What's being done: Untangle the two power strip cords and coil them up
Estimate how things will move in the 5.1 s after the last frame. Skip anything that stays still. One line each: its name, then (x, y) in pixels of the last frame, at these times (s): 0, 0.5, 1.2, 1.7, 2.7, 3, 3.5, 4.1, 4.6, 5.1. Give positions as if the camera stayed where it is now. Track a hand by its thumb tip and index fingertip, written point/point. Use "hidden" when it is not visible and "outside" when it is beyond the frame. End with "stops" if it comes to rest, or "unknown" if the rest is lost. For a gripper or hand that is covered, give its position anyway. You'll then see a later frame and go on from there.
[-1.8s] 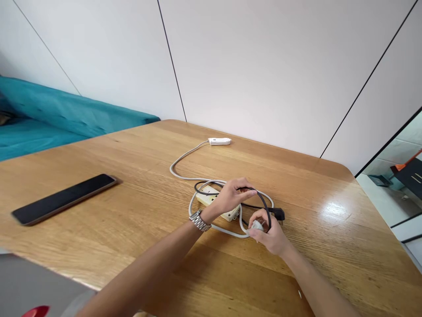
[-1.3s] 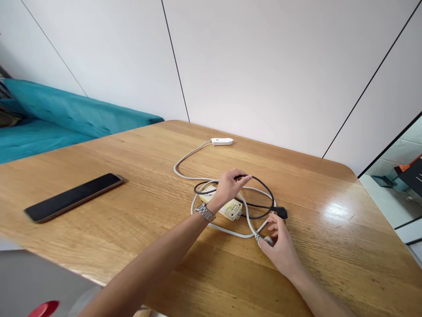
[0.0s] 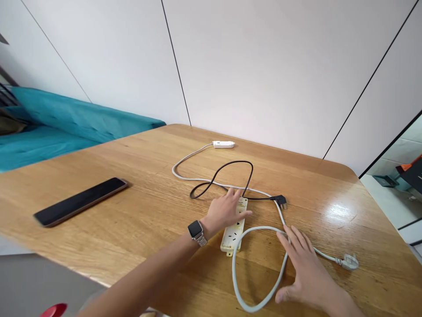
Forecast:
yellowed power strip with black cord: (233, 229) (231, 226) (209, 225) (196, 224) (201, 194) (221, 226) (256, 226) (256, 257) (264, 241) (262, 238)
white power strip with gray cord: (224, 144) (224, 145) (222, 143) (222, 143) (221, 143) (220, 144) (233, 141) stops
left hand: (248, 207)/(242, 192) (249, 203)/(244, 195) (225, 188)/(223, 191) (199, 189)/(196, 193) (180, 164)/(177, 168) (224, 183)/(221, 186) (268, 190)/(266, 191) (288, 243)/(284, 235) (298, 199)/(301, 193) (241, 136)/(234, 170)
right hand: (278, 293)/(277, 235) (284, 271)/(278, 234) (285, 226)/(289, 223) (266, 182)/(266, 179) (230, 198)/(228, 196) (251, 173)/(248, 171) (285, 204)/(283, 211) (335, 175)/(331, 176) (324, 179)/(330, 180) (259, 205)/(262, 213)

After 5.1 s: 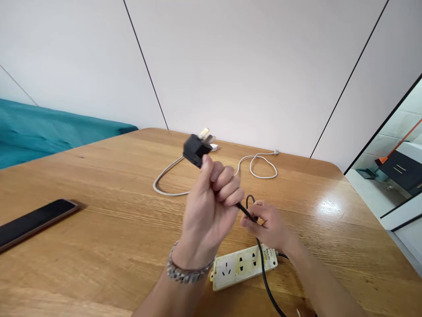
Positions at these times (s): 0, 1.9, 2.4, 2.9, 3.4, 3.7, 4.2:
yellowed power strip with black cord: (244, 265) (240, 239) (250, 222) (245, 217) (275, 209) (300, 213) (292, 232)
left hand: (207, 145)/(204, 186) (132, 136)/(131, 165) (255, 162)/(243, 178) (245, 159)/(243, 169) (221, 150)/(215, 177) (278, 184)/(260, 194) (295, 215)/(293, 213)
right hand: (243, 219)/(247, 226) (272, 217)/(273, 225) (274, 204)/(265, 202) (248, 227)/(262, 237) (275, 208)/(279, 203) (293, 213)/(290, 216) (296, 206)/(293, 207)

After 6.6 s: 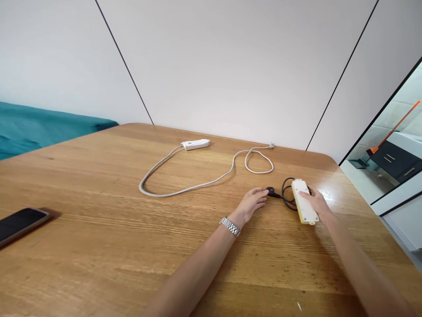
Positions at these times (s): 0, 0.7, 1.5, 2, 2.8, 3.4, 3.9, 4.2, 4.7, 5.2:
yellowed power strip with black cord: (304, 201) (337, 198) (334, 184) (342, 184) stops
left hand: (270, 190)/(265, 190) (269, 193)/(265, 194) (269, 193)/(266, 196) (261, 163)/(252, 156) (254, 177)/(255, 179) (210, 159)/(213, 162) (145, 154)/(161, 157) (144, 153)/(158, 157) (265, 154)/(268, 178) (209, 142)/(204, 170)
right hand: (299, 191)/(303, 185) (333, 187)/(342, 186) (320, 184)/(321, 184) (314, 183)/(322, 172) (263, 175)/(263, 177) (264, 210)/(273, 218) (305, 198)/(311, 206) (308, 176)/(320, 186) (276, 195)/(276, 199) (256, 223)/(270, 223)

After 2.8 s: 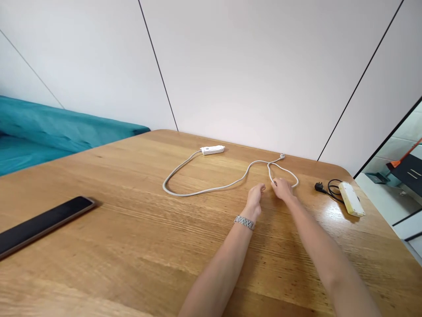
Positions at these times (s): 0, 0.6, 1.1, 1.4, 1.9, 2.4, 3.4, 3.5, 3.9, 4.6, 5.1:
left hand: (264, 183)/(266, 186) (225, 164)/(228, 166) (174, 156)/(187, 160) (174, 156)/(185, 159) (277, 161)/(279, 184) (229, 149)/(225, 173) (240, 152)/(228, 173) (208, 145)/(202, 168) (274, 164)/(256, 182) (299, 180)/(285, 191) (249, 157)/(249, 183)
right hand: (273, 182)/(273, 184) (273, 217)/(282, 226) (315, 208)/(322, 217) (319, 185)/(331, 197) (286, 202)/(286, 206) (265, 229)/(279, 231) (335, 220)/(338, 226) (326, 232)/(333, 238) (300, 184)/(301, 193) (300, 217)/(296, 185) (304, 223)/(287, 196)

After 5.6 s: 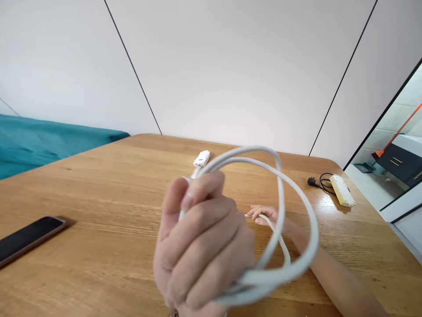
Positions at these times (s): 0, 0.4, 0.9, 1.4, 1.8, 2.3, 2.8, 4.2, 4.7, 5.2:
white power strip with gray cord: (202, 159) (225, 172) (236, 178) (244, 174) (268, 186) (296, 207) (311, 196) (296, 203) (271, 203) (274, 207)
left hand: (187, 171)/(198, 215) (218, 175)/(214, 199) (289, 172)/(278, 191) (241, 158)/(232, 181) (157, 156)/(152, 179) (244, 180)/(230, 194) (300, 183)/(285, 199) (266, 183)/(258, 192) (267, 191)/(259, 195) (259, 194)/(254, 187)
right hand: (259, 217)/(260, 219) (296, 184)/(305, 191) (291, 192)/(288, 204) (252, 236)/(269, 234) (270, 210)/(278, 212) (306, 177)/(313, 192) (312, 182)/(307, 194) (286, 214)/(281, 194) (261, 216)/(259, 193) (262, 219)/(259, 198)

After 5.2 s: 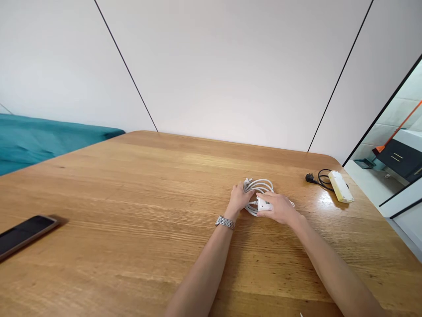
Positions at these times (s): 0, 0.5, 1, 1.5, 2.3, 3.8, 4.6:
white power strip with gray cord: (270, 204) (269, 204) (287, 211) (351, 233) (358, 243) (366, 252) (366, 252)
left hand: (256, 191)/(251, 184) (266, 210)/(261, 184) (288, 217)/(276, 193) (327, 232)/(324, 202) (261, 217)/(259, 219) (263, 219)/(261, 224) (263, 220)/(261, 224)
right hand: (258, 216)/(255, 195) (257, 215)/(254, 202) (276, 222)/(275, 208) (313, 227)/(314, 215) (313, 219)/(323, 207) (307, 222)/(311, 215) (308, 224)/(308, 214)

